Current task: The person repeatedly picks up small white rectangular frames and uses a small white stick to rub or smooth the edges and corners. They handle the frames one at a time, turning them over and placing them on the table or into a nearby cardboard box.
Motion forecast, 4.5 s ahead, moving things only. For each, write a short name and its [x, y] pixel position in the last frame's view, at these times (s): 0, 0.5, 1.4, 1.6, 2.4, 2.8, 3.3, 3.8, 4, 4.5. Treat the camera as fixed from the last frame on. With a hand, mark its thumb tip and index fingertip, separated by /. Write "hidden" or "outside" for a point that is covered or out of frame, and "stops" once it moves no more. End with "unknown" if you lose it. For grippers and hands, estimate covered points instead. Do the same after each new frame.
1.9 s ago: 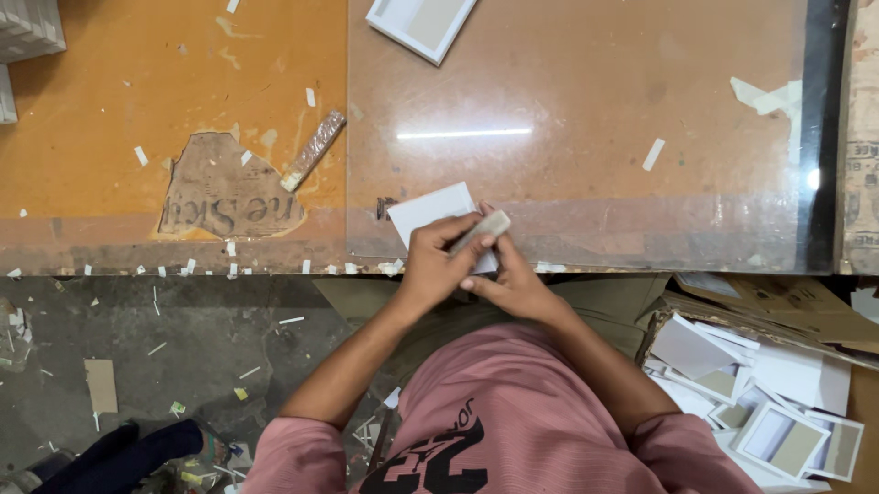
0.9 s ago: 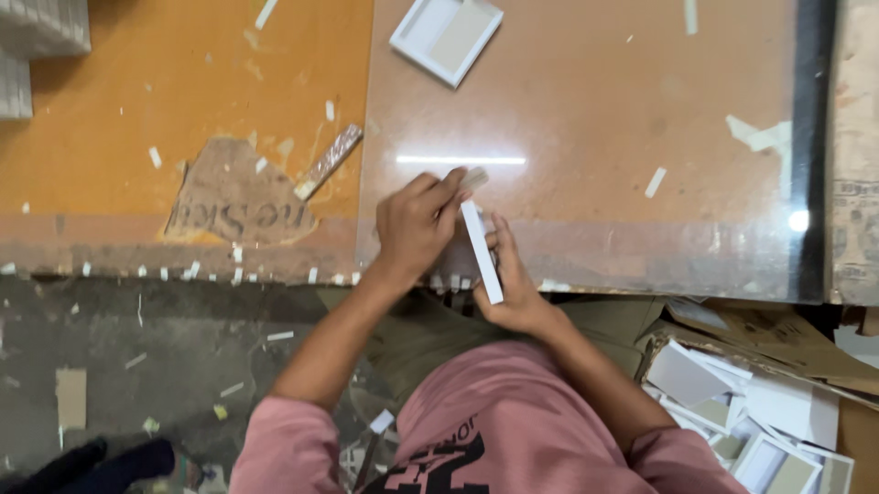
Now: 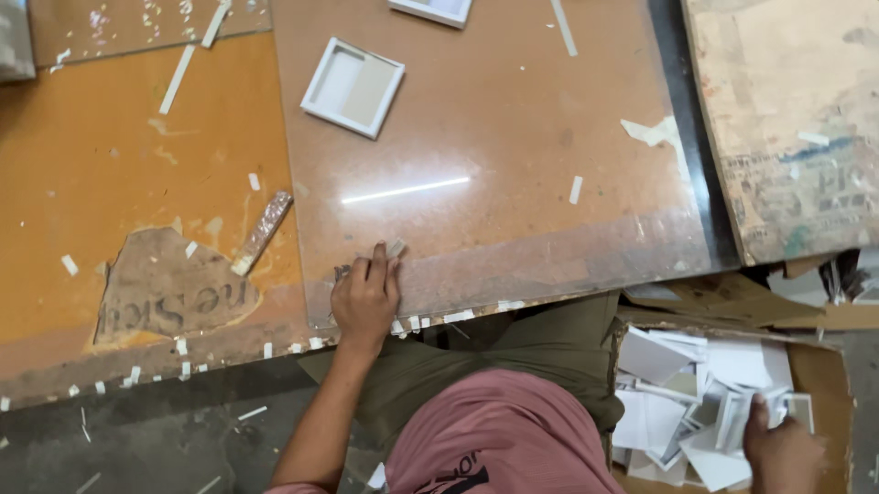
small white smoothing stick: [385, 257] [374, 241] [375, 235] [379, 239] [374, 239] [396, 204] [393, 191] [412, 193] [409, 200] [443, 222]
white rectangular frame: [738, 420] hidden hidden hidden hidden hidden hidden hidden [730, 403] [730, 403]
white rectangular frame: [353, 88] [348, 85] [348, 90] [311, 45] outside stops
white rectangular frame: [431, 5] [431, 5] [431, 5] [431, 5] [420, 168] [445, 188] [471, 182] [469, 205] [479, 213] [466, 218]
left hand: [393, 264]/[381, 246] [382, 249]/[364, 235] [384, 240]/[367, 230] [385, 242]/[367, 231] [378, 246]/[360, 234] [417, 202]/[387, 191] [414, 186]/[393, 182] [409, 203]/[406, 199] [411, 203]/[409, 202] [441, 237]/[442, 213]
right hand: [743, 389]/[786, 391] [401, 77]/[406, 58] [399, 63]/[401, 64] [364, 37]/[368, 39] [445, 224]/[440, 207] [470, 168]/[470, 147] [459, 202]/[469, 170] [450, 253]/[473, 197] [434, 252]/[467, 183] [482, 235]/[473, 184]

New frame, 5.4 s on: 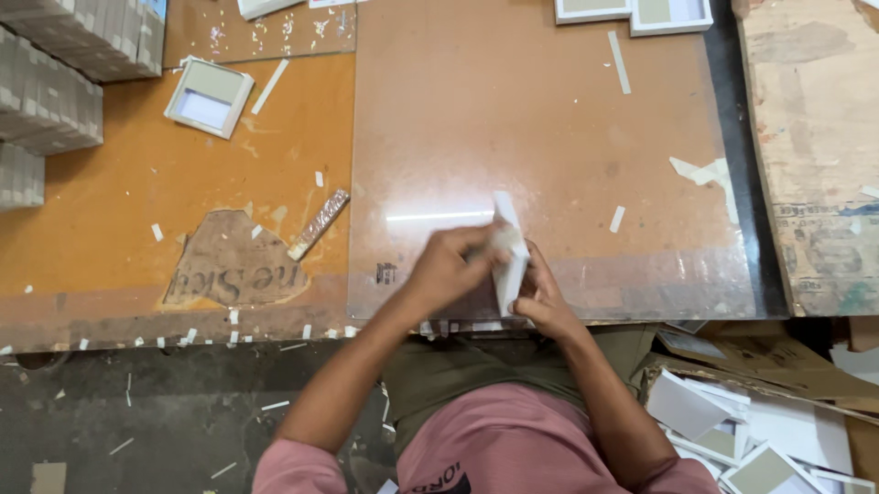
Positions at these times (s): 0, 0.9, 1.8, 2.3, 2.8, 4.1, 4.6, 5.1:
small white smoothing stick: [494, 244] [505, 286] [451, 231] [449, 225] [481, 272] [475, 306] [418, 240] [459, 213]
white rectangular frame: [508, 254] [491, 258] [480, 270] [474, 245] [461, 240] [490, 244] [461, 275] [495, 237]
left hand: [495, 247]/[497, 226] [481, 264]/[500, 249] [465, 242]/[474, 219] [447, 228]/[451, 214] [469, 281]/[483, 252] [487, 311]/[477, 263] [431, 255]/[435, 228] [456, 219]/[458, 211]
right hand: [511, 297]/[512, 233] [494, 299]/[487, 264] [498, 285]/[486, 281] [479, 297]/[473, 268] [490, 280]/[472, 255] [511, 268]/[483, 285] [466, 306]/[471, 297] [497, 290]/[556, 218]

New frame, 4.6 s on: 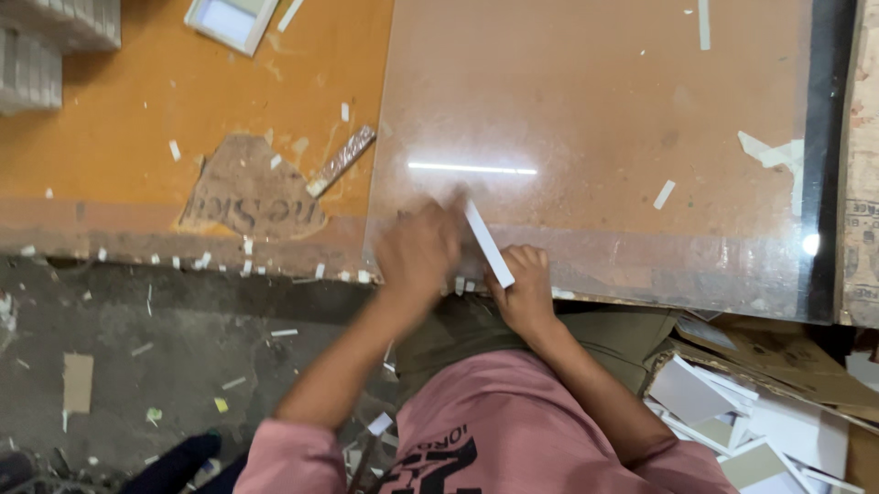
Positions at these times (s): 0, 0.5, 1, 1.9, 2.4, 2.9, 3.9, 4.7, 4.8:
small white smoothing stick: [446, 203] [492, 176] [512, 256] [501, 272] [496, 199] [498, 107] [488, 105] [483, 106] [482, 108]
white rectangular frame: [486, 243] [528, 205] [522, 199] [624, 280] [831, 446] hidden hidden hidden hidden
left hand: [459, 221]/[466, 191] [488, 182]/[491, 174] [511, 261]/[523, 249] [491, 272]/[503, 260] [494, 198]/[494, 187] [498, 121]/[496, 103] [490, 115]/[489, 91] stops
right hand: [488, 275]/[494, 266] [521, 261]/[597, 191] [517, 260]/[586, 193] [585, 329]/[678, 316] [770, 390]/[874, 431] outside outside outside outside

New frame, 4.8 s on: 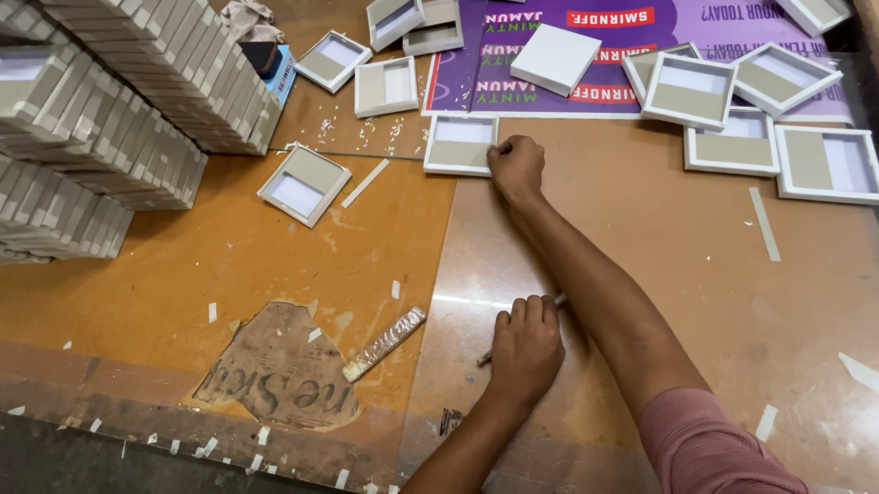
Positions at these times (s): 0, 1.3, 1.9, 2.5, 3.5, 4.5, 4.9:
small white smoothing stick: [538, 317] [543, 321] [546, 312] [629, 375] [604, 425] outside [486, 379]
white rectangular frame: [460, 144] [482, 95] stops
white rectangular frame: [731, 141] [727, 146] [669, 362] [650, 418] [576, 382] [524, 419] [532, 454]
left hand: [545, 327]/[546, 303] [549, 330]/[546, 310] [550, 313]/[545, 312] [611, 393]/[622, 359] [595, 439]/[604, 410] outside/[611, 477] [497, 394]/[491, 384]
right hand: [493, 148]/[501, 155] [684, 161]/[732, 140] [654, 405]/[662, 395] outside/[641, 365] [590, 439]/[594, 419] [582, 489]/[551, 429] outside/[540, 465]

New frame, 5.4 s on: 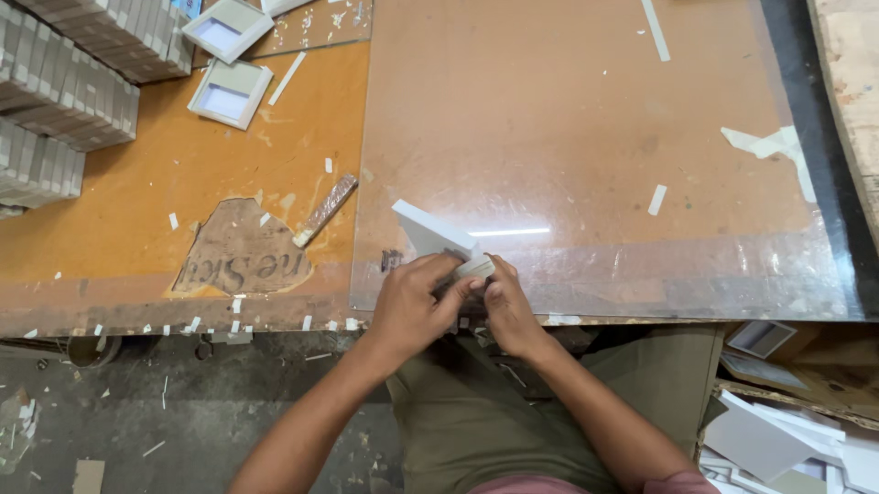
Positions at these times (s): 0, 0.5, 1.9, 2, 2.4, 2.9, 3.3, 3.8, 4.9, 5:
small white smoothing stick: [467, 272] [450, 267] [485, 257] [477, 294] [429, 270] [433, 270] [432, 272] [465, 260] [566, 242] [542, 216]
white rectangular frame: [437, 239] [434, 253] [485, 261] [495, 258] outside hidden hidden hidden hidden hidden
white rectangular frame: hidden hidden hidden hidden hidden hidden outside [561, 228] [518, 228] [526, 234]
left hand: [472, 277]/[459, 263] [447, 259]/[430, 269] [498, 283]/[511, 269] [495, 310]/[514, 296] [417, 282]/[425, 269] [421, 279]/[423, 264] [424, 281]/[424, 263] [462, 276]/[460, 255] [583, 253]/[583, 253] [559, 227]/[564, 227]
right hand: [487, 284]/[468, 266] [474, 281]/[469, 280] [488, 321]/[531, 231] [503, 321]/[541, 233] [814, 489]/outside [776, 128]/[811, 99] [694, 51]/[709, 46] [539, 296]/[537, 251] [515, 292]/[515, 269] [519, 294]/[516, 267]

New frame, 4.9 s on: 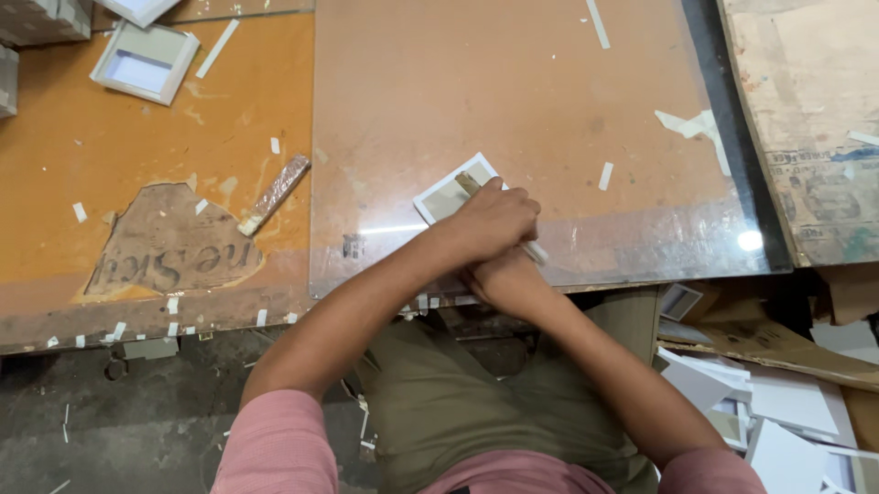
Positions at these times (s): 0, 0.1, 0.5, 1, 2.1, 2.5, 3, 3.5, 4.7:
small white smoothing stick: [503, 220] [481, 195] [510, 226] [499, 228] [429, 222] [459, 253] [476, 298] [428, 203] [414, 176]
white rectangular frame: [464, 203] [471, 208] [492, 189] [465, 212] [445, 234] [459, 250] [460, 252] [459, 258] [472, 261]
left hand: [519, 230]/[518, 230] [497, 205]/[501, 205] [477, 234]/[493, 222] [485, 248]/[499, 207] [417, 238]/[435, 202] [436, 264]/[441, 240] [458, 311]/[474, 281] [417, 218]/[425, 184] [407, 196]/[410, 183]
right hand: [459, 270]/[458, 248] [463, 271]/[458, 246] [528, 247]/[508, 209] [515, 246]/[497, 216] [481, 277]/[453, 249] [459, 308]/[469, 228] [465, 334]/[472, 218] [455, 324]/[479, 248] [482, 268]/[522, 214]

